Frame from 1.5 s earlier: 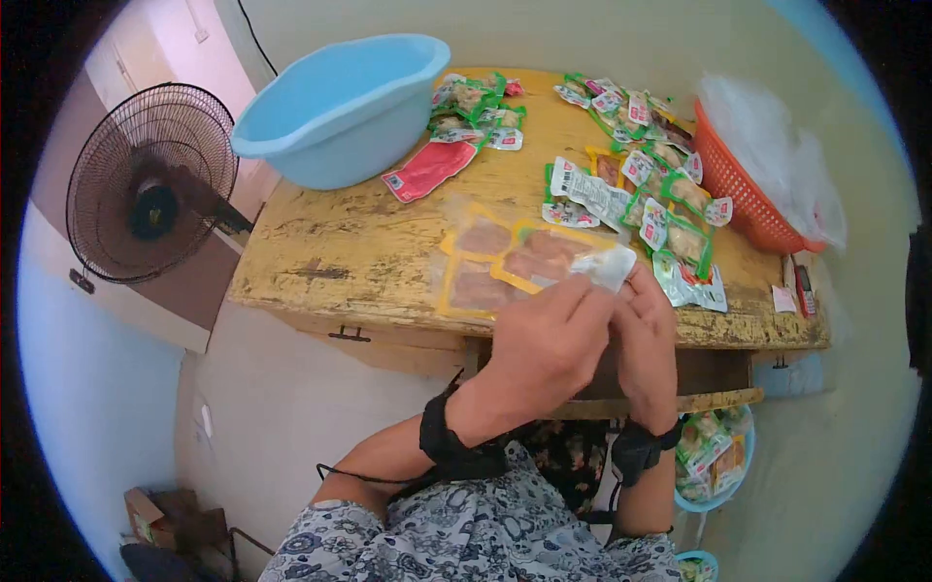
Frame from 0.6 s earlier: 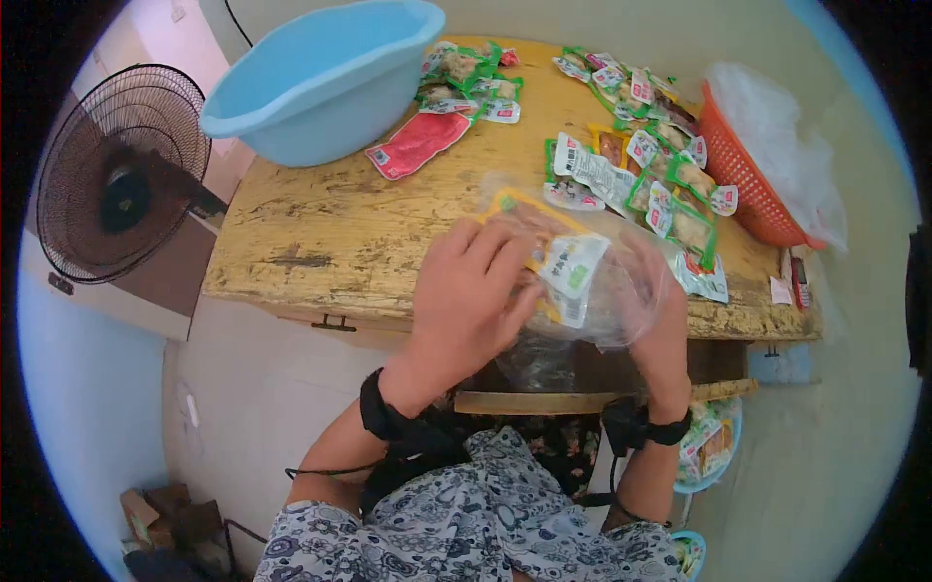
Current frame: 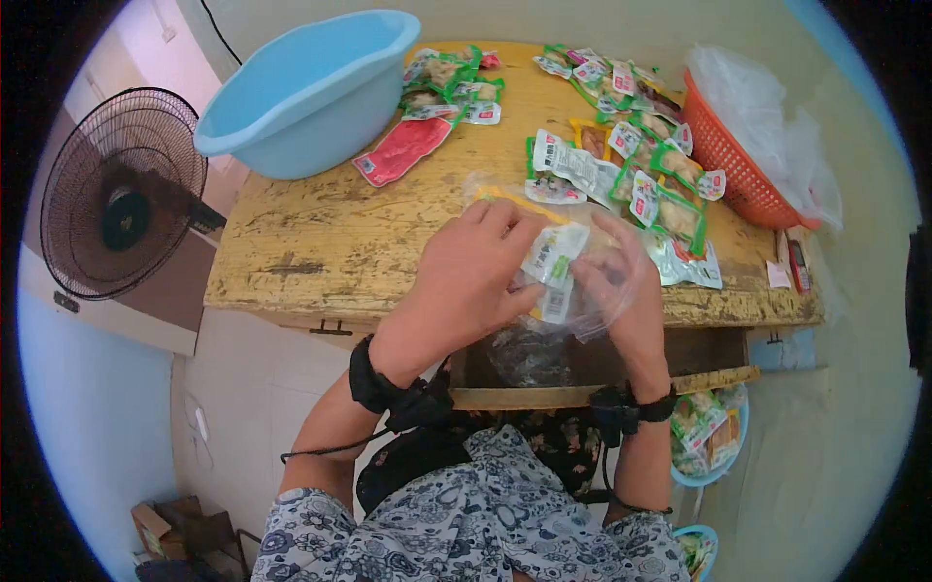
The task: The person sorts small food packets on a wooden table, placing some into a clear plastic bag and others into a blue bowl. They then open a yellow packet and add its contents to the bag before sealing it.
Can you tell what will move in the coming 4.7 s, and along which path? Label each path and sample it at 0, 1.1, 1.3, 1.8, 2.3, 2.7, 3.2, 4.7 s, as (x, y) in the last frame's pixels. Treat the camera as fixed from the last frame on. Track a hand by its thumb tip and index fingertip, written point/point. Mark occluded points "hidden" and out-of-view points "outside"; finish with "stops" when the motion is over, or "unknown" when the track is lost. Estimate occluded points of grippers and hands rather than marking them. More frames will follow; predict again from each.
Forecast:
clear plastic zip bag: (550, 265) (538, 244) (540, 253) (530, 262) (530, 262) (530, 262) (530, 262) (533, 242)
yellow-edged food packet: (539, 242) (529, 215) (528, 221) (502, 218) stops
yellow-edged food packet: (591, 141) (591, 141) (591, 141) (591, 141) (581, 146) (585, 88) (632, 282) (655, 306)
left hand: (538, 282)/(546, 223) (534, 227)/(512, 206) (532, 213)/(511, 176) (584, 100)/(570, 87) (577, 134)/(568, 128) (522, 50)/(518, 49) (552, 228)/(556, 220) (603, 302)/(603, 280)
right hand: (576, 270)/(594, 215) (568, 279)/(565, 249) (598, 290)/(604, 263) (652, 324)/(654, 310) (648, 326)/(653, 311) (659, 328)/(662, 316) (648, 308)/(649, 291) (684, 318)/(683, 310)

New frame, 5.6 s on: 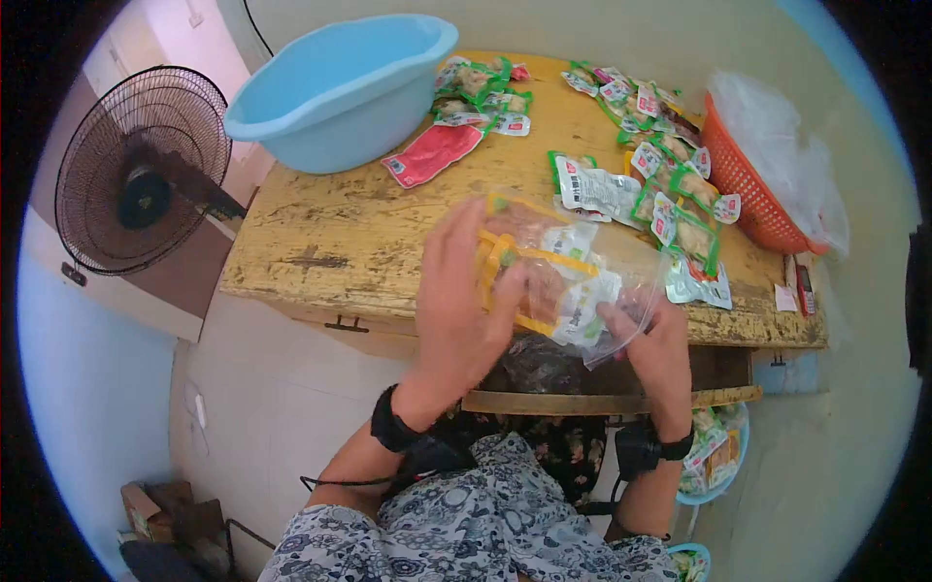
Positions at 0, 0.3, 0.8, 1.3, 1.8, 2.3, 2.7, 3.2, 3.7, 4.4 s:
clear plastic zip bag: (561, 276) (545, 271) (566, 282) (584, 291) (602, 287) (602, 286) (578, 281) (578, 281) (578, 281) (586, 277)
yellow-edged food packet: (550, 288) (527, 285) (519, 278) stops
yellow-edged food packet: hidden hidden hidden hidden hidden (630, 110) (643, 266) (612, 340) (612, 366) (664, 344)
left hand: (515, 269)/(488, 208) (504, 272)/(470, 200) (574, 187)/(573, 140) (638, 175)/(626, 154) (655, 176)/(645, 172) (624, 84)/(615, 81) (621, 262)/(622, 230) (568, 319)/(574, 266) (602, 378)/(588, 297) (623, 329)/(626, 317)
right hand: (604, 309)/(608, 315) (571, 297)/(581, 305) (649, 318)/(650, 314) (639, 329)/(645, 324) (639, 331)/(645, 326) (643, 326)/(646, 322) (689, 341)/(690, 311) (640, 391)/(655, 379) (675, 394)/(682, 359) (700, 369)/(710, 347)

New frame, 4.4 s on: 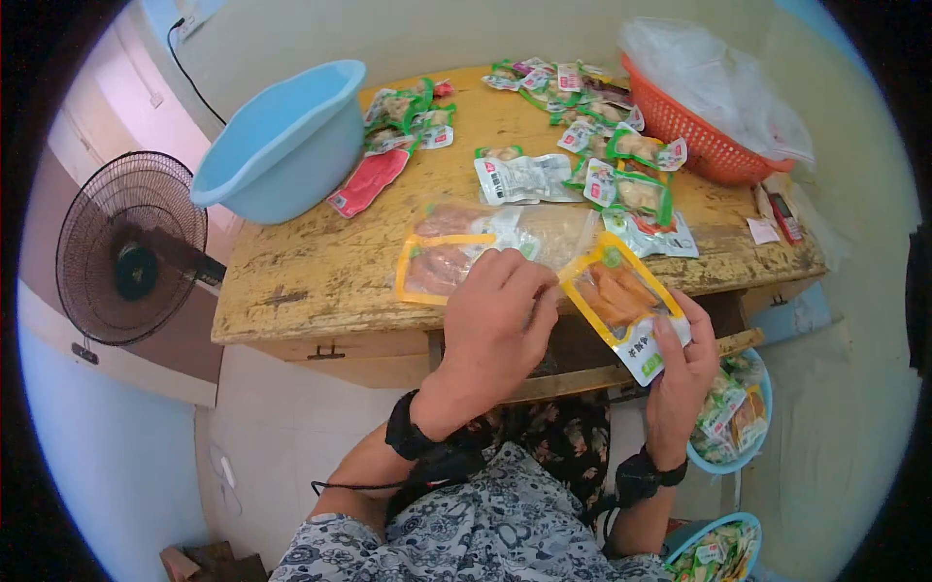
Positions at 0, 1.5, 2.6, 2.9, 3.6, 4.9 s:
clear plastic zip bag: (492, 250) (494, 258) (526, 260) (520, 271) (528, 283) (473, 262)
yellow-edged food packet: (625, 306) (492, 280) (496, 293) (467, 285) stops
yellow-edged food packet: hidden hidden hidden hidden (616, 143) (687, 325)
left hand: (552, 294)/(548, 280) (475, 313)/(456, 282) (500, 260)/(490, 191) (590, 172)/(580, 165) (613, 136)/(595, 137) (583, 360)/(560, 317)
right hand: (661, 319)/(669, 294) (529, 253)/(556, 226) (601, 288)/(606, 275) (602, 299)/(606, 286) (605, 304)/(607, 291) (697, 358)/(709, 343)

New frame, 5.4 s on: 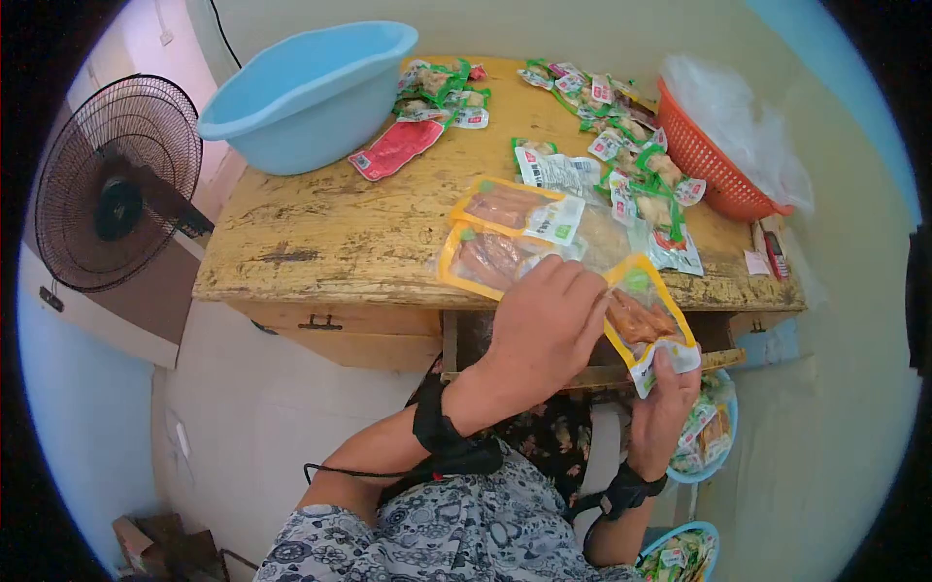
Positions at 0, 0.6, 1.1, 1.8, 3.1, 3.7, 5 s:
clear plastic zip bag: (532, 240) (521, 240) (523, 243) (536, 261) (490, 175) (536, 185) (542, 185)
yellow-edged food packet: (647, 323) (578, 261) (514, 264) (498, 265) hidden hidden hidden
left hand: (606, 307)/(598, 293) (613, 309)/(620, 282) (609, 318)/(612, 279) (508, 319)/(551, 262) (477, 260)/(425, 161) (503, 253)/(492, 216) (516, 265)/(498, 215)
right hand: (663, 354)/(670, 332) (625, 301)/(622, 272) (584, 292)/(577, 274) (638, 309)/(646, 281) (551, 156)/(572, 48) (552, 261)/(586, 181) (553, 263)/(570, 216)

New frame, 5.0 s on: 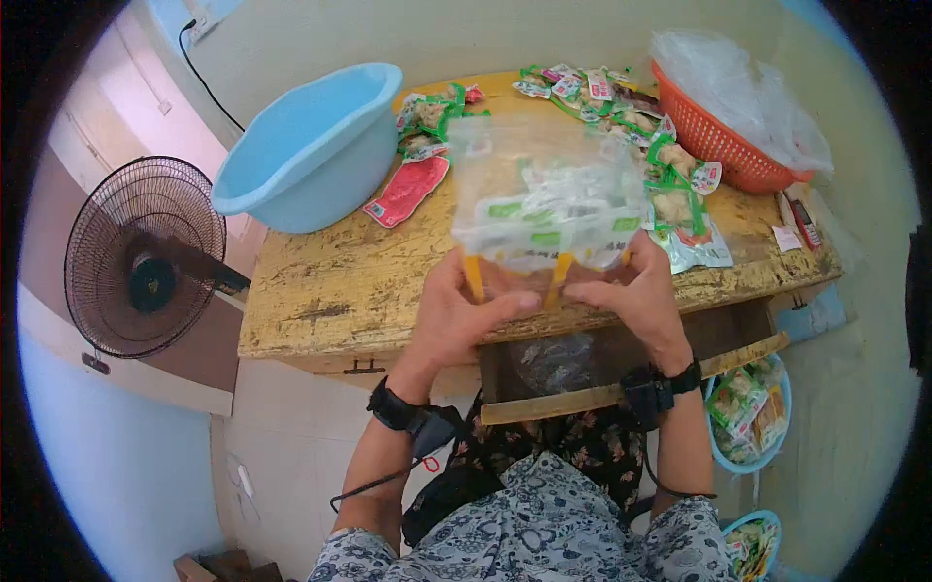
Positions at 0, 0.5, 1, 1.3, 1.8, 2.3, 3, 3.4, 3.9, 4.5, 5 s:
clear plastic zip bag: (548, 211) (531, 204) (534, 215) (533, 207) (536, 210) (545, 202) (486, 208) (498, 187) (536, 202) (528, 204) (525, 197)
left hand: (533, 298)/(510, 248) (522, 316)/(472, 212) (526, 300)/(515, 241) (526, 282)/(511, 254) (534, 284)/(516, 259) (522, 266)/(507, 217) (494, 285)/(487, 221) (485, 268)/(459, 218) (503, 279)/(484, 239) (511, 280)/(489, 221) (503, 205)/(492, 181)
right hand: (570, 289)/(583, 235) (576, 271)/(600, 204) (568, 274)/(585, 214) (568, 274)/(611, 190) (569, 264)/(618, 196) (578, 265)/(590, 218) (553, 234)/(544, 219) (589, 221)/(583, 212) (604, 242)/(605, 234) (564, 232)/(588, 150) (590, 151)/(579, 136)

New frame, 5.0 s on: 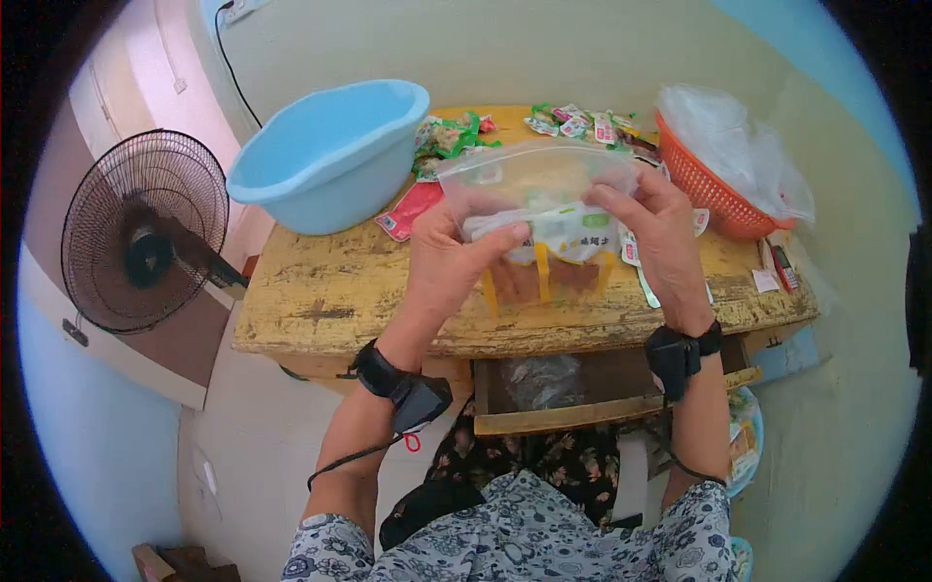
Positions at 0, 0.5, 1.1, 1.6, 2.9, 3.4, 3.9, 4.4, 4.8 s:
clear plastic zip bag: (542, 226) (557, 210) (573, 200) (567, 217) (587, 220) (622, 230) (596, 222) (587, 227) (573, 266)
left hand: (522, 231)/(514, 208) (484, 148)/(487, 144) (469, 139)/(473, 133) (473, 154)/(480, 150) (537, 142)/(533, 117) (636, 155)/(633, 141) (524, 141)/(510, 135) (514, 156)/(513, 156) (512, 212)/(533, 216)
right hand: (602, 192)/(593, 178) (645, 142)/(640, 129) (641, 164)/(624, 169) (643, 166)/(618, 167) (679, 160)/(668, 154) (683, 161)/(675, 155) (688, 164)/(675, 162) (671, 172)/(666, 177) (631, 233)/(630, 227)

